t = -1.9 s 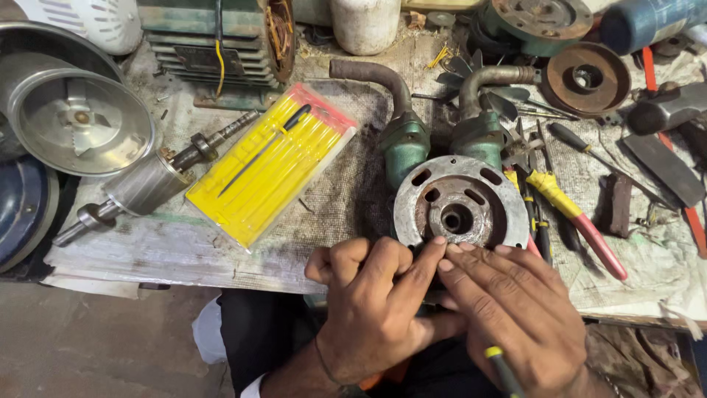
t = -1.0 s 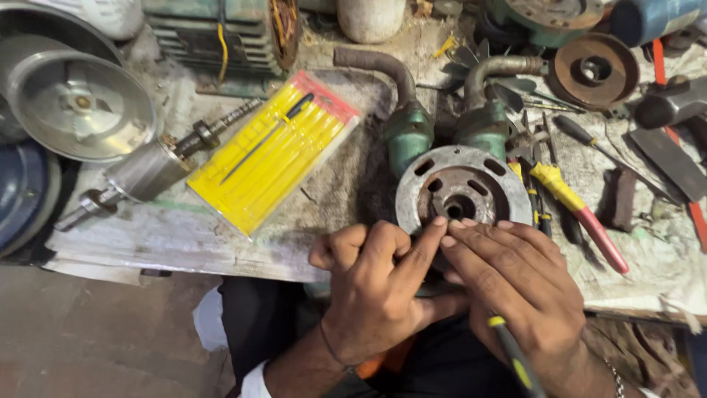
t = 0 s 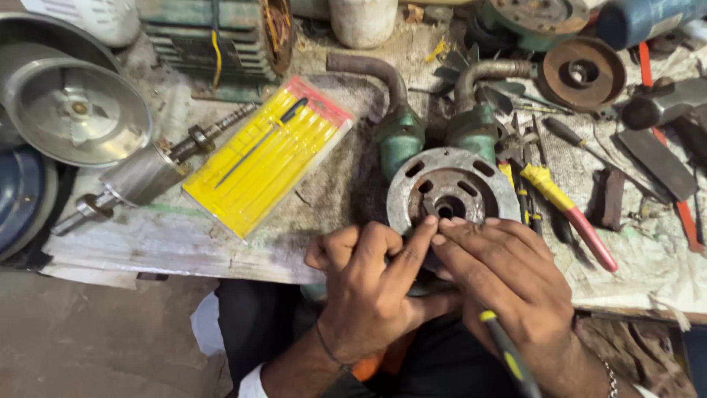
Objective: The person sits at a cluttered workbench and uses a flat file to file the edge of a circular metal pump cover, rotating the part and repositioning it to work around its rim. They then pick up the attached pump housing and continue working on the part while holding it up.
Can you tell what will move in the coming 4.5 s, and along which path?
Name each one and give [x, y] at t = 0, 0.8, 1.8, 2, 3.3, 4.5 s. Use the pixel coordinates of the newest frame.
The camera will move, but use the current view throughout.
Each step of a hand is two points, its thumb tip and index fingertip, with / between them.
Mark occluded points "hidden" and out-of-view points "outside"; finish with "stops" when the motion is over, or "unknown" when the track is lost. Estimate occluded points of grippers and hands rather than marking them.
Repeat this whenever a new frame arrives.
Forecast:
flat file with black and yellow handle: [476, 301] [476, 313] [480, 316] [483, 316] [483, 319] [470, 320]
left hand: [459, 306]/[434, 230] [528, 350]/[501, 323] [523, 341]/[502, 327] [509, 314]/[526, 311] [466, 274]/[377, 168] [468, 269]/[378, 170]
right hand: [463, 273]/[447, 242] [470, 322]/[452, 265] [474, 297]/[447, 244] [474, 286]/[449, 240] [441, 278]/[424, 247] [442, 285]/[422, 245]

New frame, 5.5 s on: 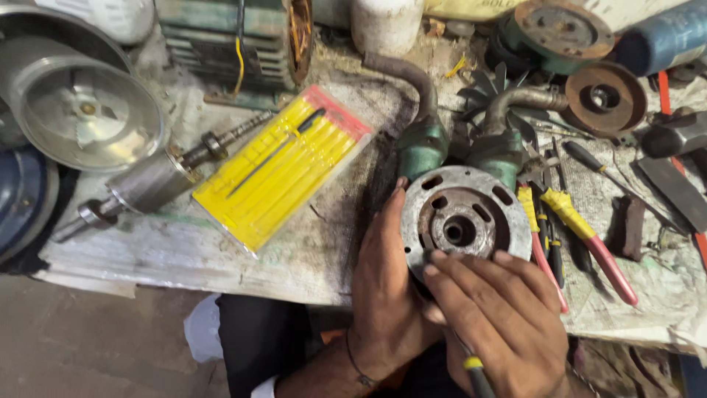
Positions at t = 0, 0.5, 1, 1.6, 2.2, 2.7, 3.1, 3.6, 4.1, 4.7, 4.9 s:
flat file with black and yellow handle: [464, 341] [474, 329] [497, 331] [500, 328] [512, 347] [499, 329] [520, 340] [510, 333] [483, 327] [476, 310] [468, 294]
left hand: [460, 285]/[394, 196] [479, 290]/[395, 190] [473, 294]/[389, 176] [478, 302]/[386, 183] [479, 304]/[390, 188] [471, 290]/[385, 180] [479, 300]/[386, 193] [473, 300]/[384, 187] [463, 293]/[381, 194] [449, 282]/[384, 196] [446, 268]/[383, 189]
right hand: [438, 297]/[435, 267] [447, 289]/[433, 256] [457, 304]/[444, 276] [470, 312]/[444, 264] [471, 321]/[454, 288] [458, 318]/[434, 275] [466, 326]/[438, 285] [464, 323]/[436, 287] [453, 319]/[433, 279] [449, 292]/[438, 270] [438, 278]/[424, 249]

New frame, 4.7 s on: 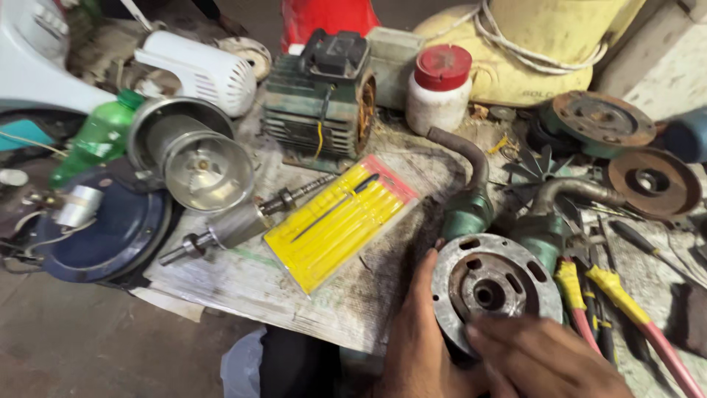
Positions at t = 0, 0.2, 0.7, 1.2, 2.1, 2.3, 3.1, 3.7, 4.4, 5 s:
flat file with black and yellow handle: [521, 387] [511, 366] outside outside outside outside outside outside outside outside
left hand: [491, 351]/[426, 254] [488, 334]/[426, 247] [502, 368]/[425, 257] [502, 363]/[425, 259] [504, 372]/[419, 247] [501, 362]/[419, 247] [490, 357]/[416, 251] [497, 360]/[421, 251] [485, 350]/[423, 251] [505, 351]/[428, 243]
right hand: [491, 363]/[479, 336] [479, 345]/[465, 311] [485, 380]/[474, 332] [495, 380]/[478, 329] [500, 390]/[474, 343] [481, 375]/[460, 327] [474, 384]/[464, 332] [481, 381]/[467, 338] [477, 378]/[476, 344] [487, 368]/[470, 322]

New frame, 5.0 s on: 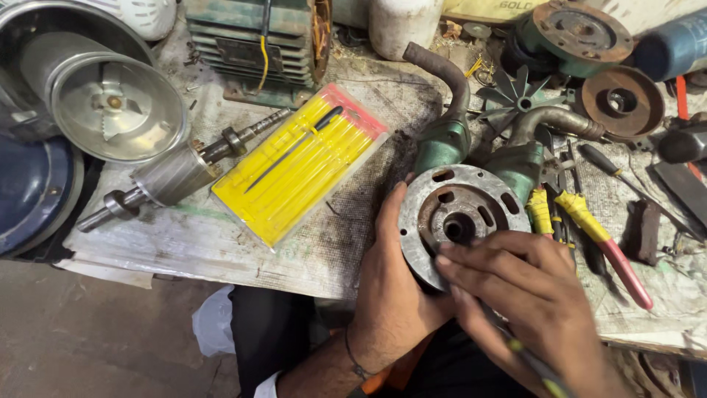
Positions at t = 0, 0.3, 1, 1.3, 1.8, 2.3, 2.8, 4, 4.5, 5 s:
green pump housing with circular metal face and two pipes: [468, 189] [462, 191] [457, 190] [456, 191] [453, 190] [455, 188] [459, 189] stops
flat file with black and yellow handle: [500, 328] [512, 337] [518, 325] [534, 336] [514, 333] [496, 333] [493, 334] [546, 327] [529, 319] [517, 329]
left hand: [473, 282]/[398, 183] [476, 292]/[389, 194] [467, 281]/[383, 188] [464, 286]/[381, 191] [460, 281]/[377, 193] [464, 279]/[379, 189] [463, 276]/[380, 190] [465, 275]/[389, 185] stops
right hand: [457, 299]/[443, 258] [457, 308]/[439, 264] [471, 322]/[454, 285] [479, 328]/[461, 302] [474, 325]/[449, 290] [464, 317]/[441, 279] [465, 320]/[439, 278] [492, 320]/[450, 286] [493, 320]/[458, 280] [479, 322]/[457, 282]

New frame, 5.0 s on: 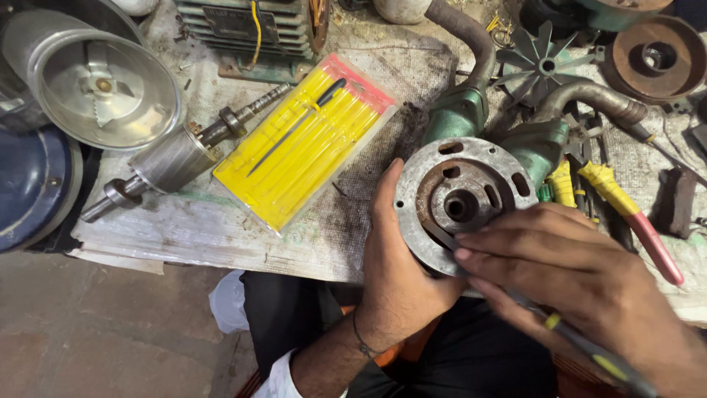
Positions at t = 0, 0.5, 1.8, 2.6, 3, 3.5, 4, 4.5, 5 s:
green pump housing with circular metal face and two pipes: [476, 165] [477, 164] [478, 165] [477, 165] [480, 164] [479, 164] [476, 165] [473, 165] [459, 165]
flat file with black and yellow handle: [534, 307] [518, 310] [489, 318] [468, 293] [461, 304] [475, 310] [473, 316] [491, 298] [505, 310]
left hand: [480, 262]/[394, 164] [476, 259]/[392, 169] [468, 254]/[395, 174] [464, 242]/[394, 167] [460, 241]/[395, 170] [461, 245]/[396, 166] [457, 250]/[395, 170] [467, 253]/[391, 172] [441, 259]/[376, 161]
right hand: [493, 300]/[470, 261] [473, 297]/[453, 254] [449, 277]/[444, 245] [442, 266]/[437, 234] [438, 268]/[435, 238] [440, 274]/[435, 244] [435, 265]/[429, 234] [456, 278]/[444, 244] [464, 291]/[456, 266]

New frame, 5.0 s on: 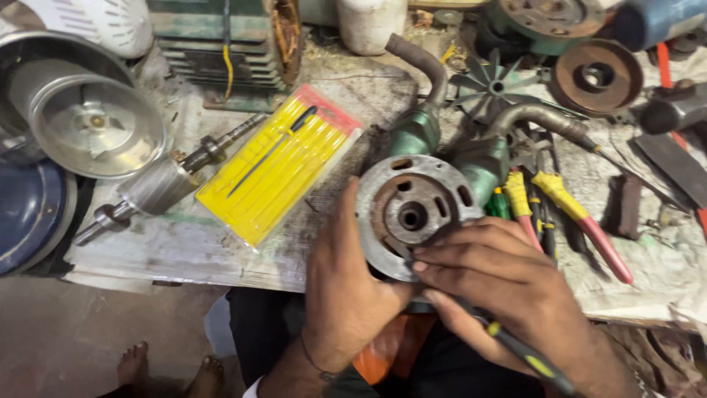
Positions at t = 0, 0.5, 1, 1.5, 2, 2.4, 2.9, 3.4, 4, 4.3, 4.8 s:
flat file with black and yellow handle: [477, 316] [441, 296] [457, 308] [428, 312] [447, 313] [470, 309] [457, 317] [451, 316] [451, 316] [449, 321] [442, 310]
left hand: [421, 271]/[350, 180] [394, 257]/[351, 154] [405, 262]/[361, 159] [404, 266]/[358, 160] [404, 265]/[359, 158] [412, 260]/[357, 159] [408, 261]/[357, 157] [417, 266]/[365, 158] [417, 268]/[361, 161] [413, 267]/[359, 157] [406, 263]/[362, 161]
right hand: [440, 300]/[429, 276] [416, 285]/[396, 257] [411, 289]/[386, 257] [398, 286]/[383, 253] [420, 296]/[399, 263] [429, 308]/[411, 262] [440, 323]/[408, 264] [408, 294]/[393, 249] [405, 289]/[393, 251] [405, 287]/[396, 252] [409, 290]/[390, 250]

